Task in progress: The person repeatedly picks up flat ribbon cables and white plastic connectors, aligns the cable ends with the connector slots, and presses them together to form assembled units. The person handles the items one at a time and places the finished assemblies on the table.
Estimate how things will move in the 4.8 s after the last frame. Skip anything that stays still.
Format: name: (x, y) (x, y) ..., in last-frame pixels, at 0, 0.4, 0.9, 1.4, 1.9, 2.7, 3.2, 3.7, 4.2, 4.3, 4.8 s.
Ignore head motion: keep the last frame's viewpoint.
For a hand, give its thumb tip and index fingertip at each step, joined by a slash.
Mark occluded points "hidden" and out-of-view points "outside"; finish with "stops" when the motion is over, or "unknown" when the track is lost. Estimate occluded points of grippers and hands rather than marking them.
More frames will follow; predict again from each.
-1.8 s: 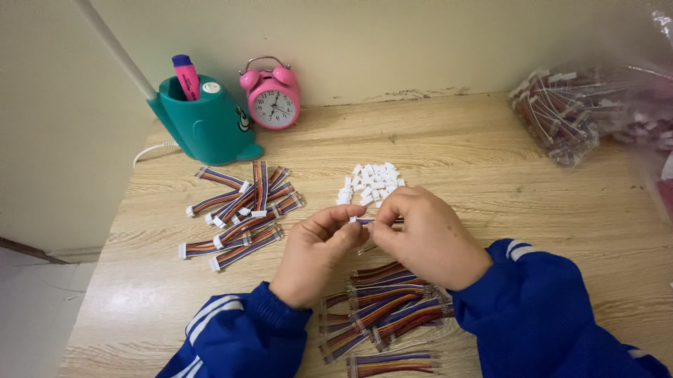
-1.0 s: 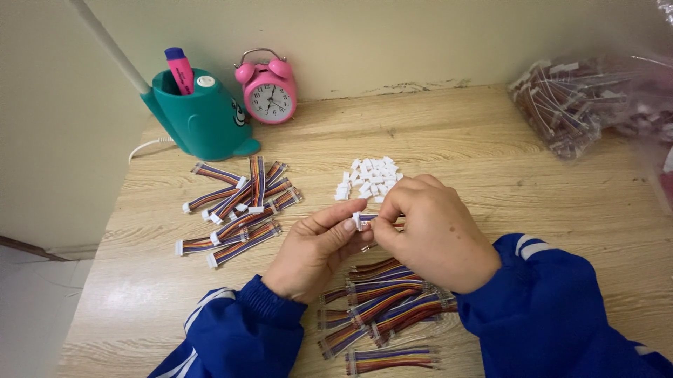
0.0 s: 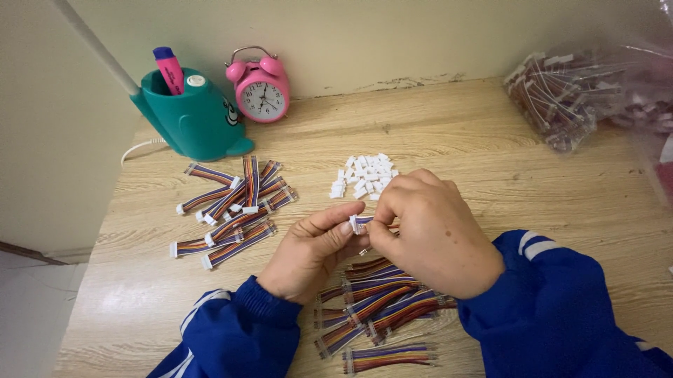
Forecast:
multicolored ribbon cable: (385, 223) (385, 223) (384, 216) (378, 206) (380, 206) (378, 207) (379, 214) stops
white plastic connector: (354, 224) (356, 225) (353, 218) (343, 205) (346, 208) (342, 205) (345, 208) stops
left hand: (351, 231)/(359, 207) (351, 232)/(358, 208) (350, 225)/(350, 211) (339, 211)/(344, 199) (345, 214)/(348, 203) (337, 211)/(342, 198) (341, 210)/(344, 197) (349, 212)/(348, 198) stops
right hand: (379, 227)/(387, 234) (380, 230)/(390, 237) (369, 215)/(384, 229) (358, 209)/(364, 211) (358, 205)/(365, 213) (354, 215)/(363, 201) (361, 217)/(362, 222) stops

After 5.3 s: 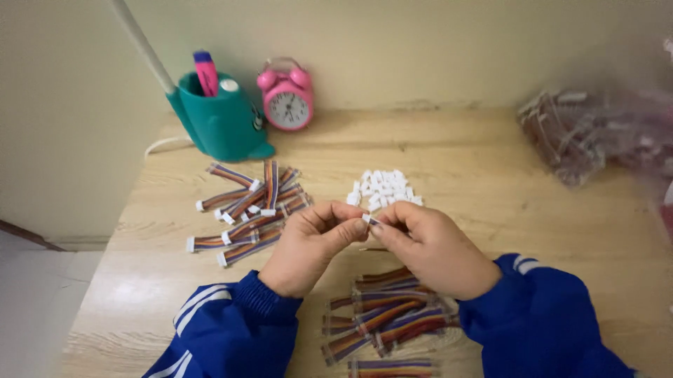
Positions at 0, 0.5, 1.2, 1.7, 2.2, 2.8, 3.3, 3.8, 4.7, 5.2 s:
multicolored ribbon cable: (394, 230) (387, 192) (387, 196) (385, 203) (387, 203) (385, 216) (386, 218) (384, 220) (394, 223) (395, 224)
white plastic connector: (367, 218) (349, 180) (349, 187) (348, 197) (350, 192) (360, 211) (359, 212) (357, 214) (361, 232) (363, 233)
left hand: (364, 222)/(360, 213) (320, 180)/(327, 182) (347, 203)/(348, 206) (348, 211)/(350, 216) (354, 213)/(354, 222) (370, 223)/(370, 224) (370, 223)/(372, 227) (355, 220)/(362, 209) (357, 235)/(364, 225) (359, 237)/(365, 227)
right hand: (377, 226)/(373, 232) (417, 192)/(409, 189) (419, 192)/(410, 191) (421, 195)/(411, 196) (393, 210)/(391, 202) (381, 228)/(377, 231) (386, 229)/(382, 233) (383, 239)/(387, 251) (394, 236)/(399, 246) (395, 236)/(401, 248)

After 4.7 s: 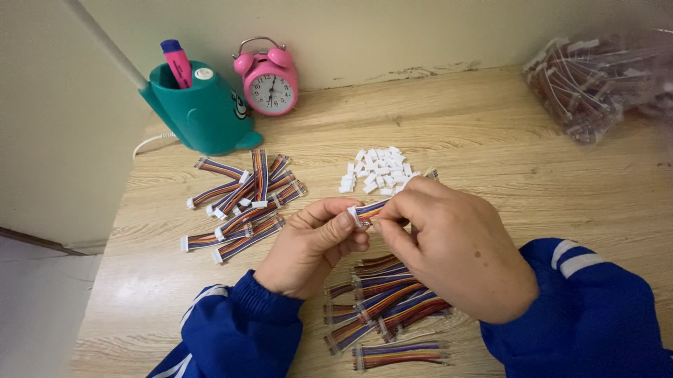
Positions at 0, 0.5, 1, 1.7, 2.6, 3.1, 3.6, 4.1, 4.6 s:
multicolored ribbon cable: (387, 205) (388, 206) (386, 205) (384, 194) (379, 199) (376, 192) (383, 202) (385, 238) (391, 242)
white plastic connector: (354, 216) (356, 217) (354, 217) (354, 205) (358, 204) (351, 197) (356, 198) (363, 203) (363, 199)
left hand: (351, 220)/(358, 209) (352, 222)/(358, 211) (351, 221)/(355, 216) (354, 212)/(359, 200) (358, 213)/(361, 200) (347, 200)/(348, 188) (350, 204)/(357, 189) (360, 208)/(363, 207) (359, 205)/(361, 195)
right hand: (385, 219)/(392, 229) (387, 219)/(394, 230) (382, 217)/(392, 231) (373, 208)/(378, 219) (372, 211)/(376, 219) (366, 204)/(365, 207) (369, 207)/(376, 206) (377, 214)/(381, 223) (376, 210)/(377, 218)

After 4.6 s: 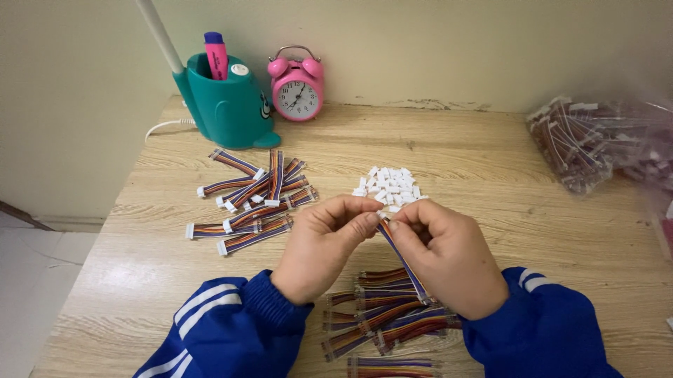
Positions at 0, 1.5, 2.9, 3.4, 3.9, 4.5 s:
multicolored ribbon cable: (404, 258) (402, 259) (405, 286) (417, 294) (410, 286) (386, 242)
white plastic connector: (382, 214) (377, 212) (382, 228) (390, 236) (385, 229) (358, 212)
left hand: (378, 220)/(380, 210) (376, 211)/(377, 202) (389, 236)/(382, 214) (393, 244)/(389, 222) (388, 235)/(384, 214) (363, 220)/(359, 202)
right hand: (393, 227)/(393, 234) (384, 221)/(382, 233) (396, 238)/(393, 244) (402, 242)/(400, 252) (396, 243)/(394, 247) (389, 235)/(387, 234)

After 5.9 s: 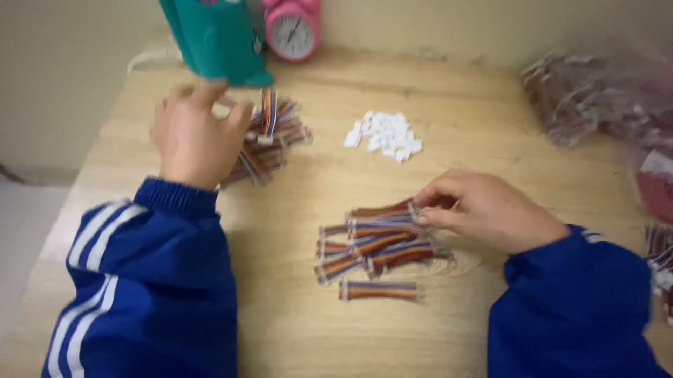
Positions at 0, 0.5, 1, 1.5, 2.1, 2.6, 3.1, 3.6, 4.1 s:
multicolored ribbon cable: (381, 291) (378, 304) (427, 176) (422, 49) (467, 100) (400, 107) (406, 123) (416, 164) (425, 169)
left hand: (242, 103)/(225, 84) (331, 130)/(324, 99) (412, 202)/(399, 212) (396, 98)/(402, 126) (439, 160)/(465, 153) (420, 143)/(420, 152) (437, 156)/(431, 165) (420, 142)/(424, 107) (394, 166)/(396, 171)
right hand: (422, 219)/(417, 209) (391, 309)/(401, 298) (457, 182)/(484, 179) (549, 82)/(479, 151) (457, 108)/(437, 138) (454, 123)/(424, 116) (443, 131)/(432, 150) (460, 159)/(454, 166) (463, 162)/(465, 181)

